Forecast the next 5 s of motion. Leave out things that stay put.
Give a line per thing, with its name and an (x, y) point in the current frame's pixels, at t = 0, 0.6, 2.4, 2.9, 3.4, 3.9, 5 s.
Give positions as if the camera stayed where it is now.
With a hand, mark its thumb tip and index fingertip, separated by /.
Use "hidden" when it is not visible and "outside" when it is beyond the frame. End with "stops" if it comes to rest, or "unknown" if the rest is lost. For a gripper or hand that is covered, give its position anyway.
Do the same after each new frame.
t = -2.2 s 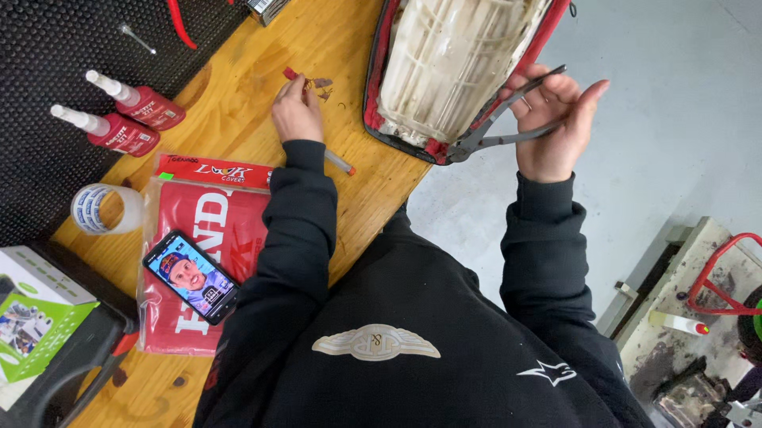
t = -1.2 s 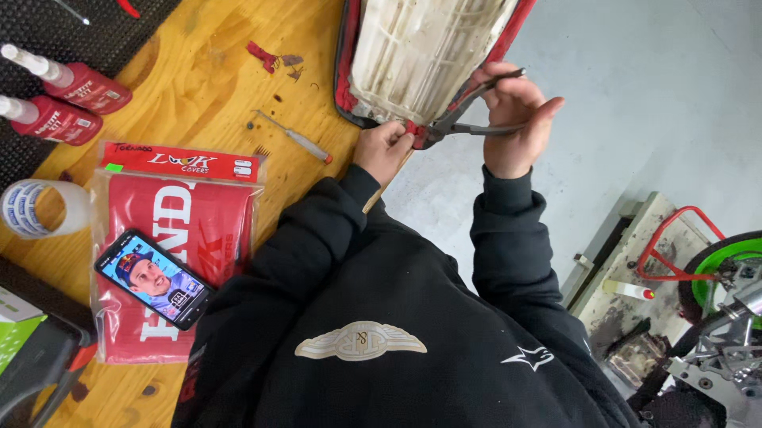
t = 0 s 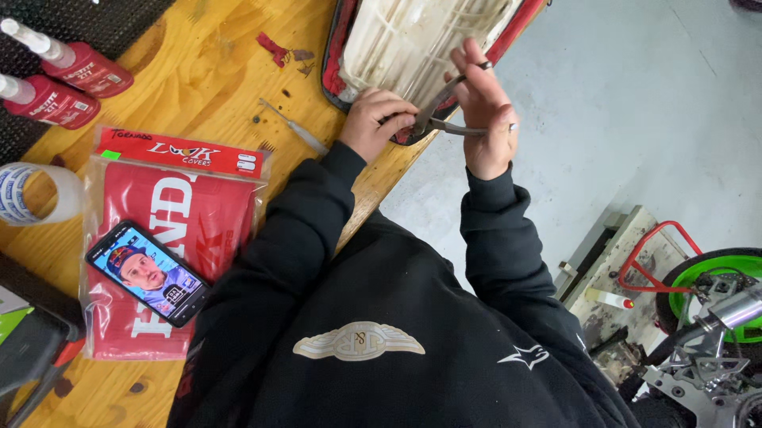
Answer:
metal slip-joint pliers: (448, 114) (442, 113) (422, 89) (435, 90) (418, 106) (428, 112) (485, 113)
left hand: (414, 116)/(416, 112) (415, 118)/(416, 112) (405, 116)/(408, 96) (416, 121)/(410, 113) (407, 122)/(397, 136) (407, 126)/(405, 128) (403, 138)/(399, 135)
right hand: (509, 112)/(468, 68) (501, 124)/(466, 71) outside/(461, 22) outside/(463, 25) (446, 17)/(433, 41) (473, 24)/(456, 48) (618, 107)/(562, 54)

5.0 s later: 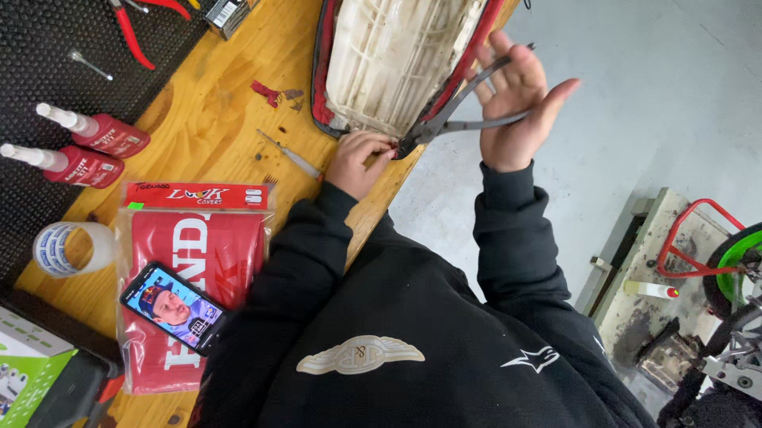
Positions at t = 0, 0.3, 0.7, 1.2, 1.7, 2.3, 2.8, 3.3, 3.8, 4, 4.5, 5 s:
metal slip-joint pliers: (452, 117) (445, 133) (437, 135) (427, 136) (428, 138) (448, 139) (441, 140) (442, 169) (435, 175) (435, 180) (440, 192) (436, 184)
left hand: (392, 152)/(388, 151) (395, 158)/(386, 159) (391, 148)/(394, 144) (396, 153)/(390, 150) (394, 155)/(389, 155) (390, 152)/(391, 147) (385, 146)/(388, 141) (425, 178)/(419, 154) (435, 188)/(439, 176) (436, 187)/(434, 180) (441, 195)/(431, 194) (430, 187)/(427, 191)
right hand: (573, 91)/(511, 52) (539, 108)/(477, 84) (511, 127)/(459, 120) (458, 132)/(437, 137) (470, 138)/(446, 141) (537, 124)/(502, 119) (530, 135)/(497, 100) (489, 197)/(495, 166) (458, 210)/(477, 196) (448, 214)/(472, 190) (455, 178)/(428, 190) (443, 218)/(431, 210)

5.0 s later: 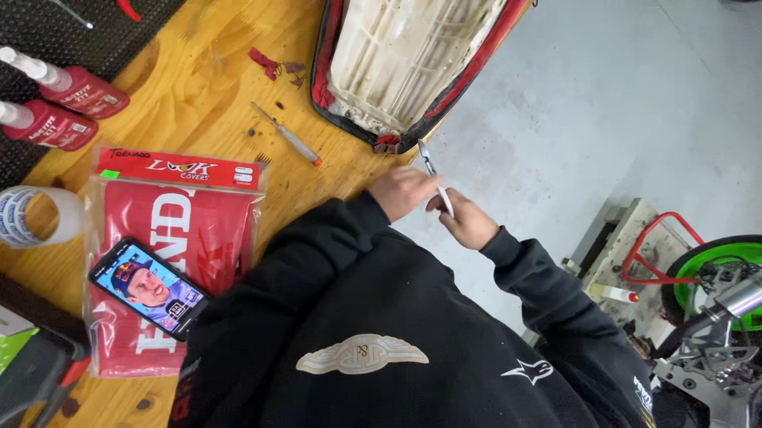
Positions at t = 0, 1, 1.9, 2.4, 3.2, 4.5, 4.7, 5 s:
metal slip-joint pliers: (437, 181) (442, 153) (434, 158) (433, 158) (433, 156) (436, 160) (428, 165) (434, 165)
red motorcycle seat with white base: (407, 52) (407, 52) (407, 52) (407, 52) (414, 61) (421, 49) (420, 45) (422, 42)
wide torn scrap of red seat cover: (387, 144) (395, 137) (394, 141) (398, 140) (394, 140) (398, 138) (402, 139) (437, 137)
left hand: (432, 183)/(429, 187) (395, 146)/(385, 150) (390, 142)/(396, 139) (391, 137)/(391, 133) (387, 118)/(384, 117) (358, 50)/(314, 38) stops
right hand: (440, 215)/(428, 205) (473, 166)/(472, 146) (453, 171)/(458, 157) (448, 185)/(454, 160) (451, 179)/(451, 158) (441, 164)/(433, 166) (424, 164)/(422, 161) (427, 161)/(423, 176)

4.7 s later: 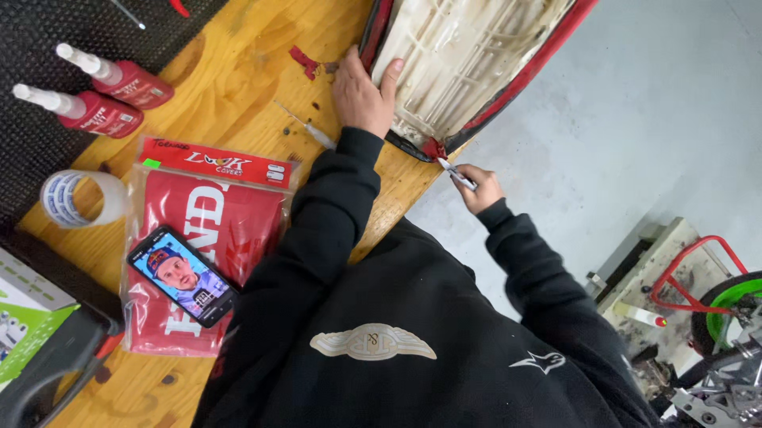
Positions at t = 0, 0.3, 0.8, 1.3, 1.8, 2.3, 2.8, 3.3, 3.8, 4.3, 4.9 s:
metal slip-joint pliers: (458, 177) (465, 177) (454, 210) (432, 213) (466, 177) (459, 179) (461, 178) (461, 181) (452, 199) (463, 198) (460, 196)
red motorcycle seat with white base: (464, 57) (467, 55) (462, 63) (462, 63) (462, 63) (456, 64) (465, 64) (466, 68) (466, 70) (458, 78) (486, 89)
wide torn scrap of red seat cover: (435, 149) (470, 148) (442, 176) (389, 110) (317, 22) stops
left hand: (399, 62)/(355, 46) (395, 63)/(353, 46) (446, 154)/(426, 130) (382, 118)/(379, 117) (374, 83)/(340, 53) (380, 81)/(352, 72) (385, 88)/(361, 81) (390, 87)/(365, 78) (387, 87)/(364, 79) (393, 87)/(366, 73) (418, 103)/(392, 87)
right hand: (455, 176)/(453, 172) (458, 174)/(453, 187) (450, 214)/(458, 215) (432, 230)/(424, 227) (486, 204)/(485, 180) (482, 196)/(482, 179) (463, 195)/(477, 194) (469, 205)/(476, 178) (459, 221)/(460, 200) (465, 216)/(475, 209) (455, 229)/(468, 200)

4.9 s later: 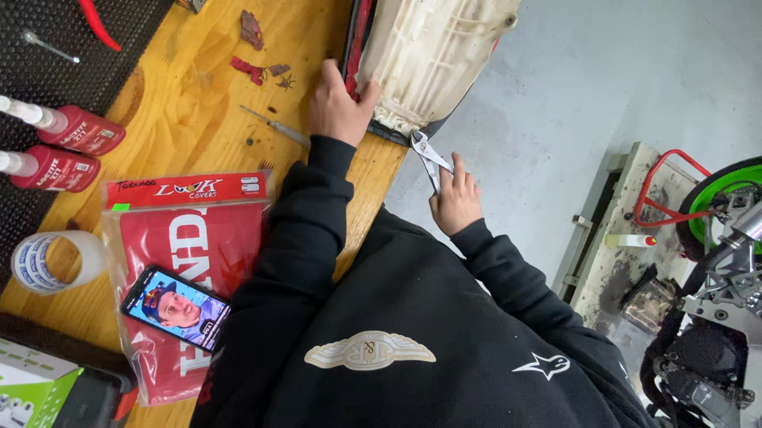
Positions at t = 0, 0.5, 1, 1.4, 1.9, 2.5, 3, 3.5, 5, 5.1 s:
metal slip-joint pliers: (433, 163) (417, 162) (413, 173) (409, 166) (409, 166) (408, 175) (418, 173) stops
red motorcycle seat with white base: (429, 48) (404, 43) (409, 44) (409, 44) (409, 44) (406, 47) (405, 49) (405, 49) (410, 55) (411, 53)
left hand: (369, 80)/(340, 71) (392, 101)/(324, 70) (420, 145)/(395, 163) (419, 142)/(401, 154) (400, 110)/(367, 121) (365, 80)/(323, 58) (356, 79)/(320, 56) (355, 78)/(320, 55) (376, 86)/(328, 65) (376, 86)/(327, 66)
right hand: (438, 196)/(442, 164) (406, 203)/(424, 189) (413, 184)/(416, 194) (421, 176)/(411, 199) (404, 181)/(402, 193) (410, 194)/(421, 197) (429, 185)/(410, 195) (424, 183)/(399, 190) (418, 184)/(414, 200) (418, 185)/(415, 200)

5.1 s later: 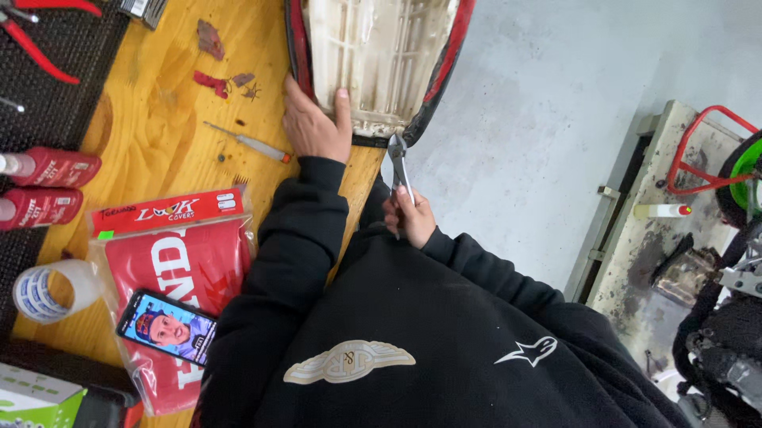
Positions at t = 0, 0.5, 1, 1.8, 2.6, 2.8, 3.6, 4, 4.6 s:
metal slip-joint pliers: (400, 174) (408, 174) (374, 202) (384, 192) (428, 199) (451, 203) (455, 161) (418, 202) (419, 199)
left hand: (341, 91)/(287, 76) (346, 95)/(290, 76) (345, 91)/(283, 70) (356, 153)/(362, 152) (272, 99)/(256, 97) (283, 99)/(278, 116) (327, 81)/(286, 63) stops
right hand: (400, 188)/(399, 204) (400, 193)/(405, 195) (379, 217)/(385, 218) (397, 201)/(394, 227) (415, 237)/(434, 230) (426, 231)/(440, 226) (469, 184)/(481, 172) (430, 208)/(417, 226) (410, 220)/(409, 230)

